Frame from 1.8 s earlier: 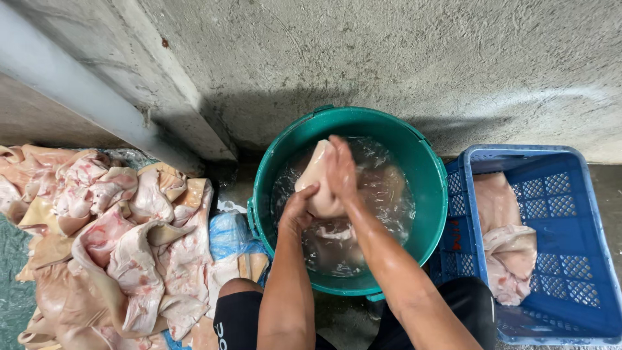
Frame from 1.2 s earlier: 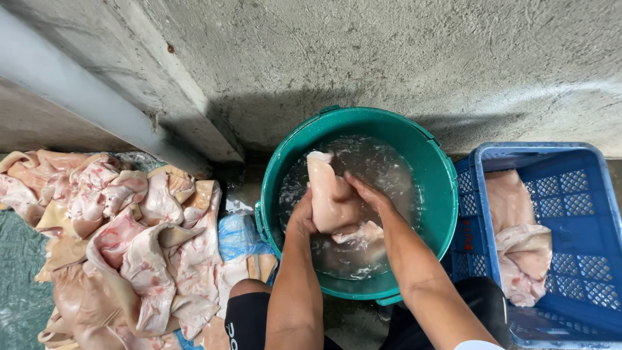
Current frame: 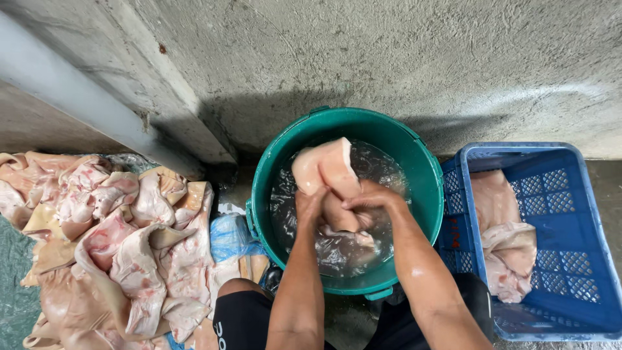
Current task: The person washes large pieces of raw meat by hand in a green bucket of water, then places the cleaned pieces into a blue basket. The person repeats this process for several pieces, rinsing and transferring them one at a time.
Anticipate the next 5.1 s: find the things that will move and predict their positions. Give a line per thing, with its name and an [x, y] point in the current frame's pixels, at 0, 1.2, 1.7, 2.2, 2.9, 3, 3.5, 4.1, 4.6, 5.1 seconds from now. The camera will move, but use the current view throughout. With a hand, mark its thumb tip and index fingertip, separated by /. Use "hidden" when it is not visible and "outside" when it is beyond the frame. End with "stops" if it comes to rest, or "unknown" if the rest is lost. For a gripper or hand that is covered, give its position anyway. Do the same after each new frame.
large slab of raw pork skin: [328, 181] [324, 200] [323, 195] [322, 191] [345, 191] [350, 196] [357, 203] [363, 206] [352, 210] [349, 213]
left hand: [328, 186]/[317, 180] [314, 185]/[314, 193] [316, 185]/[314, 193] [323, 175]/[319, 182] [329, 181]/[334, 174] [332, 183]/[337, 178] [339, 180]/[350, 180] [361, 200]/[348, 194] [351, 210]/[329, 213] [350, 218]/[338, 227]
right hand: [344, 199]/[346, 178] [324, 188]/[333, 173] [321, 201]/[327, 180] [335, 224]/[331, 189] [350, 188]/[355, 167] [353, 186]/[360, 165] [377, 186]/[381, 162] [387, 185]/[384, 184] [370, 186]/[383, 185] [351, 217]/[344, 210]

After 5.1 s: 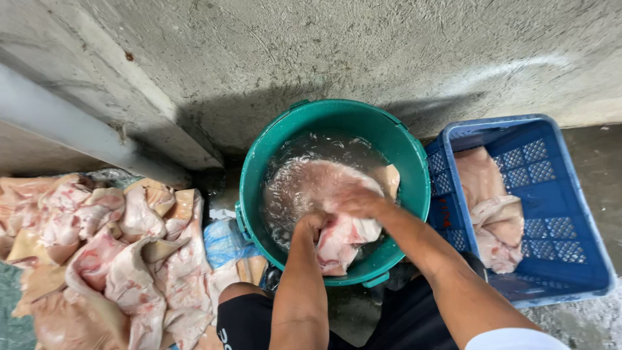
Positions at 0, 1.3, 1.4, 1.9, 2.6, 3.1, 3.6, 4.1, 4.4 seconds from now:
large slab of raw pork skin: [335, 206] [317, 198] [320, 197] [324, 176] [325, 181] [328, 172] [365, 94] [330, 159] [315, 177]
left hand: [337, 211]/[326, 221] [311, 182]/[314, 177] [312, 181]/[313, 173] [306, 167]/[313, 163] [321, 174]/[311, 180] [322, 157]/[317, 162] [333, 68]/[316, 69] [302, 130]/[289, 128] [318, 182]/[301, 173]
right hand: [337, 210]/[330, 203] [325, 216]/[319, 176] [322, 215]/[318, 175] [335, 165]/[330, 156] [353, 172]/[344, 175] [330, 157]/[340, 147] [404, 171]/[416, 112] [352, 185]/[346, 175] [340, 196]/[351, 183]

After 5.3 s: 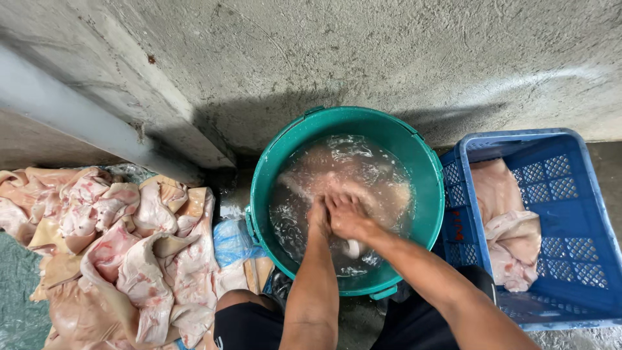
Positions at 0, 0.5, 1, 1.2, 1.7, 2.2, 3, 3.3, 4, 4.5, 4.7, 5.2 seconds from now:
large slab of raw pork skin: [332, 191] [320, 173] [313, 174] [313, 179] [329, 190] [333, 195] [337, 178] [342, 171] [342, 150] [343, 187] [342, 187] [362, 174]
left hand: [321, 192]/[328, 195] [312, 181]/[308, 174] [300, 182]/[295, 177] [300, 180]/[297, 177] [332, 189]/[324, 190] [339, 200]/[321, 197] [334, 186]/[313, 156] [322, 149]/[306, 143] [314, 142]/[285, 93] [332, 184]/[322, 161] [335, 185]/[325, 157] [315, 209]/[308, 162]
right hand: [337, 218]/[331, 197] [330, 203]/[339, 176] [326, 202]/[327, 178] [337, 193]/[344, 186] [343, 177]/[351, 174] [339, 187]/[334, 178] [355, 195]/[356, 168] [342, 201]/[372, 152] [352, 157]/[381, 123] [351, 178]/[352, 154] [345, 198]/[353, 164] [382, 169]/[397, 130]

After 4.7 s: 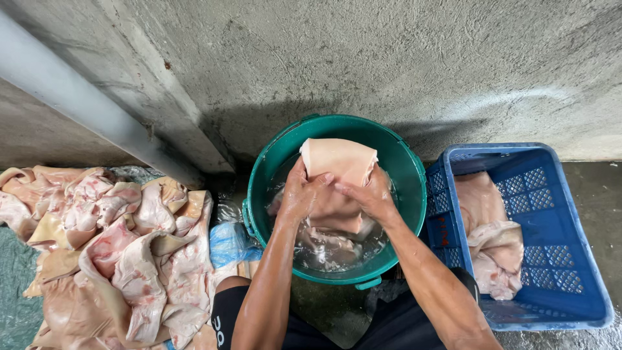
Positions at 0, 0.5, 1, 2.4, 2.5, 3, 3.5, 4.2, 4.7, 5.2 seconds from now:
large slab of raw pork skin: [337, 177] [354, 163] [366, 167] [340, 171] [342, 171] [351, 176] [358, 178] [373, 179] [381, 180] [501, 200]
left hand: [331, 175]/[323, 151] [313, 194]/[308, 158] [353, 207]/[316, 175] [301, 191]/[307, 171] [304, 188]/[309, 170] [317, 190]/[317, 178] [318, 191]/[321, 180] [318, 197]/[337, 185] [329, 196]/[345, 184] [427, 201]/[440, 197]
right hand: [339, 185]/[347, 157] [369, 153]/[382, 122] [391, 145]/[401, 131] [414, 180]/[412, 164] [414, 182]/[412, 167] [420, 190]/[413, 177] [428, 192]/[425, 176] [428, 177]/[446, 159] [443, 182]/[459, 166] [590, 226]/[613, 210]

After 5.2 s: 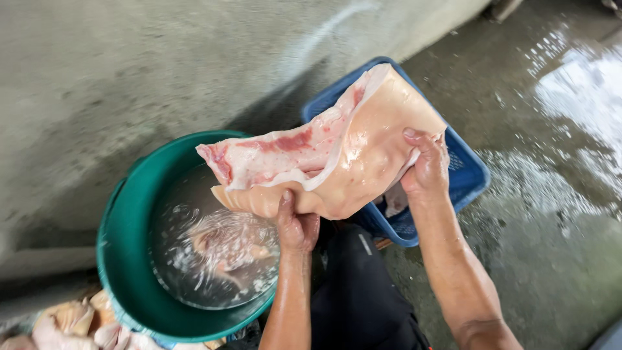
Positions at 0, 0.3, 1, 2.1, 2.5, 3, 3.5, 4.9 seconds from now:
large slab of raw pork skin: [335, 156] [407, 158] [414, 189] [387, 205] [400, 189] stops
smaller slab of raw pork skin: hidden hidden hidden hidden hidden [235, 238] [235, 238] [213, 239]
left hand: [285, 193]/[300, 176] [361, 184]/[368, 173] [388, 208]/[397, 199] [401, 225]/[382, 217] [411, 177]/[388, 146] [316, 163]/[280, 134] [227, 253]/[199, 227] [203, 255]/[210, 245]
right hand: [406, 136]/[418, 108] [486, 146]/[499, 122] [449, 175]/[463, 159] [400, 204]/[409, 192] [410, 160]/[429, 140] [309, 148]/[322, 112] [246, 226]/[222, 204] [203, 218]/[220, 210]

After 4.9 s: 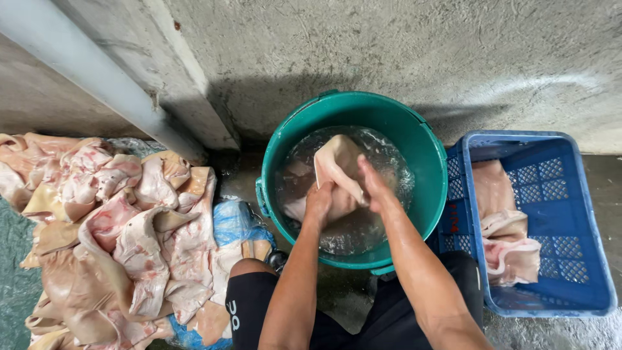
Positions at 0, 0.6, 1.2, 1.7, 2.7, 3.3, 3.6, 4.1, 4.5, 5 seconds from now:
smaller slab of raw pork skin: [336, 177] [346, 178] [356, 181] [331, 172] [344, 177] [342, 176] [337, 187] [336, 203] [328, 187] [354, 167]
left hand: [330, 182]/[335, 179] [344, 187]/[338, 176] [336, 196]/[330, 192] [313, 179]/[311, 184] [337, 179]/[337, 180] [335, 225]/[329, 219] [320, 169]/[322, 174] [318, 174]/[321, 176] [297, 163]/[307, 163] [347, 193]/[343, 198]
right hand: [354, 156]/[358, 160] [352, 173]/[357, 149] [356, 186]/[373, 180] [320, 185]/[319, 175] [352, 169]/[361, 149] [348, 168]/[362, 159] [342, 169]/[343, 165] [319, 175]/[318, 163] [339, 174]/[339, 172] [369, 142]/[369, 142]

